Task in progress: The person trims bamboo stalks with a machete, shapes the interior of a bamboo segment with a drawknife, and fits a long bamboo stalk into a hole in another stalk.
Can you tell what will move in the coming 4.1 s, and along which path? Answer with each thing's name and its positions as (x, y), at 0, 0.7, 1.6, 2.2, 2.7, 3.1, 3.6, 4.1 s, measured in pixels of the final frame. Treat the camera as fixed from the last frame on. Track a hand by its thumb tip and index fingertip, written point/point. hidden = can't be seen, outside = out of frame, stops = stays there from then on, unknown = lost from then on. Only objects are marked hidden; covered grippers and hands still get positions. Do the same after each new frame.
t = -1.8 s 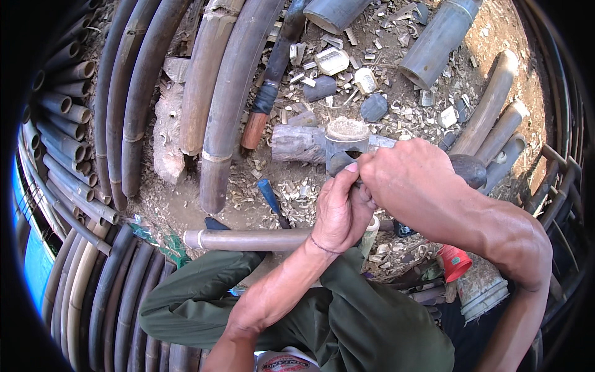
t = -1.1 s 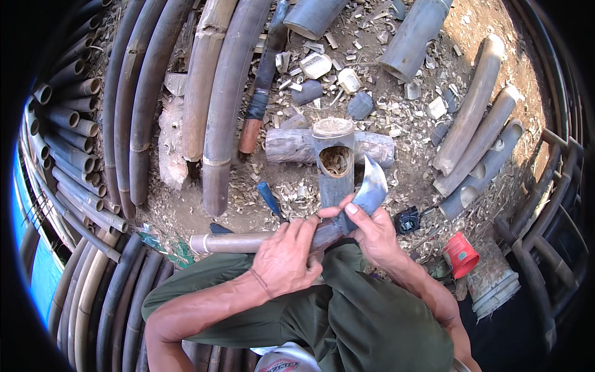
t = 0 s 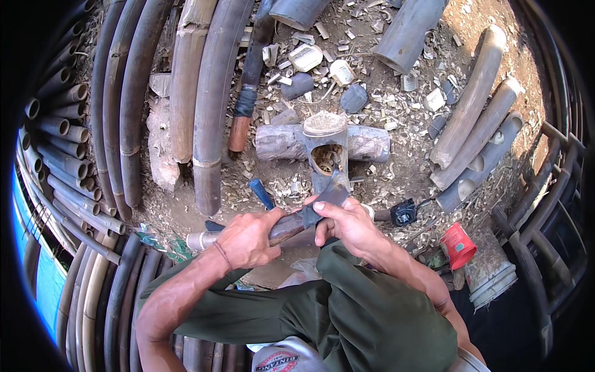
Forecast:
curved machete with dark wooden handle: (311, 214) (319, 200) (299, 173) (338, 202) (298, 203) (337, 225) (321, 213) (369, 208)
left hand: (276, 247)/(281, 215) (313, 236)/(301, 212) (263, 175)/(265, 161) (338, 238)/(329, 225) (258, 216)/(264, 199) (304, 240)/(304, 222) (308, 240)/(307, 222) (367, 246)/(361, 207)
right hand: (318, 202)/(307, 202) (309, 201)/(308, 206) (323, 175)/(295, 166) (333, 193)/(329, 197) (313, 192)/(298, 191) (334, 215)/(325, 211) (325, 197)/(318, 198) (354, 215)/(355, 196)

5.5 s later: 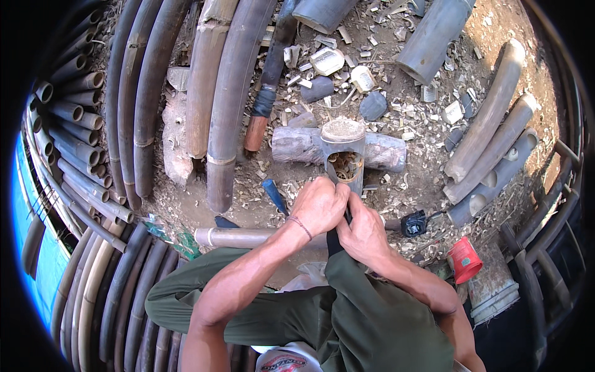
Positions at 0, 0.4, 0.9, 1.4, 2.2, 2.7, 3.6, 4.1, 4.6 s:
curved machete with dark wooden handle: (345, 206) (395, 160) (377, 187) (318, 213) (434, 167) (429, 158) stops
blue-handled chisel: (278, 201) (278, 201) (278, 201) (276, 199) (273, 196) (240, 180) (271, 184) (322, 195) (314, 172)
short green bamboo mallet: (374, 237) (374, 237) (374, 237) (374, 237) (374, 237) (374, 237) (454, 287) (470, 325) (377, 195)
left hand: (345, 188)/(332, 203) (353, 162)/(375, 173) (370, 233)/(371, 214) (268, 232)/(272, 208) (289, 197)/(272, 193) (258, 164)/(242, 156) (243, 165)/(249, 150) (296, 171)/(296, 160) (332, 149)/(333, 141)
right hand: (341, 216)/(346, 199) (382, 183)/(381, 170) (367, 189)/(383, 186) (332, 205)/(312, 198) (435, 139)/(440, 153) (378, 250)/(390, 237) (425, 313)/(461, 261) (395, 371)/outside (425, 267)/(344, 342)

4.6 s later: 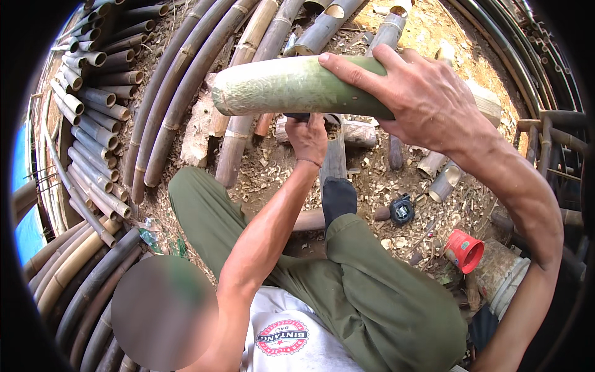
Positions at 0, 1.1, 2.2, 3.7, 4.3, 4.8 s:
blue-handled chisel: (305, 117) (295, 146) hidden (366, 101) (340, 108) (352, 106)
short green bamboo mallet: (339, 86) (424, 95) (304, 110) (455, 157) (397, 114) (357, 121)
left hand: (316, 105)/(316, 105) (300, 152)/(297, 140) (322, 133)/(318, 121) (362, 109)/(366, 87) (339, 117)/(346, 100) (307, 121)/(316, 109)
right hand: (381, 108)/(324, 58) (411, 149)/(439, 67) (375, 125)/(328, 80) (443, 198)/(466, 163) (401, 170)/(430, 111) (374, 167)/(394, 98)

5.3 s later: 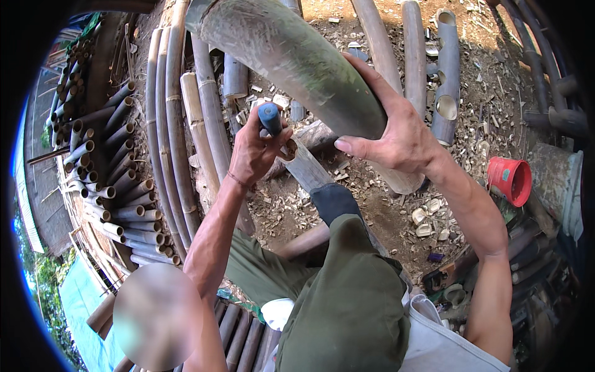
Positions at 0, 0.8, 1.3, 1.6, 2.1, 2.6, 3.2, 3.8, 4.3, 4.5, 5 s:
curved machete with dark wooden handle: (356, 56) (356, 56) (356, 56) (356, 56) (356, 56) (356, 56) (325, 100) (255, 134) (245, 138) (271, 170) (303, 178)
blue-handled chisel: (272, 125) (264, 146) (256, 141) (251, 138) (241, 132) (270, 189) (288, 213) stops
short green bamboo mallet: (321, 79) (294, 123) (233, 136) (241, 107) (380, 162) (375, 198) stops
left hand: (290, 133)/(279, 114) (277, 145)/(270, 132) (277, 166)/(259, 146) (265, 147)/(269, 132) (257, 122)/(248, 121) (281, 190)/(270, 189) (315, 154)/(308, 162) (294, 141)/(319, 165) (295, 153)/(318, 159) (296, 169)/(315, 159) (299, 163)/(317, 160)
right hand: (345, 147)/(346, 59) (322, 159)/(300, 87) (277, 170)/(232, 96) (288, 162)/(256, 64) (388, 202)/(401, 153) (381, 138)/(396, 116) (344, 60)/(341, 47) (267, 99)/(273, 93) (258, 123)/(262, 115) (306, 202)/(287, 188) (332, 214)/(316, 211)

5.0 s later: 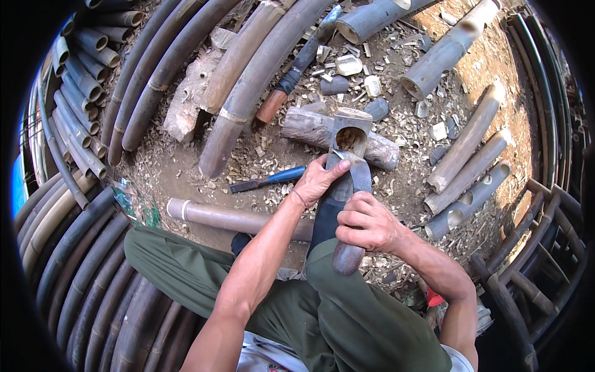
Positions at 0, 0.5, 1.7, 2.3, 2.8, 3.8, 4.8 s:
curved machete with dark wooden handle: (360, 195) (360, 188) (423, 144) (423, 157) (373, 208) (381, 191) (434, 137)
left hand: (348, 162)/(345, 161) (348, 151)/(340, 161) (354, 166)/(344, 158) (356, 166)/(347, 158) (354, 167)/(348, 160) (371, 158)/(330, 157) (276, 156)/(263, 143)
right hand: (348, 242)/(342, 232) (348, 219)/(345, 216) (421, 133)/(434, 122) (443, 132)/(446, 132) (356, 248)/(354, 236) (361, 227)/(360, 223) (429, 143)/(436, 122)

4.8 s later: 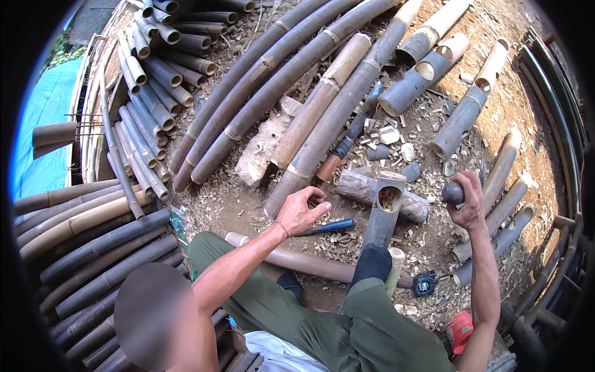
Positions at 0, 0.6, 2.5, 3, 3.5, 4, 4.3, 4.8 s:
curved machete with dark wooden handle: (456, 191) (457, 220) stops
left hand: (331, 207)/(320, 196) (230, 148)/(218, 139) (418, 251)/(438, 191) (404, 227)/(425, 183) unknown
right hand: (453, 196)/(456, 178) (447, 267)/(455, 245) unknown

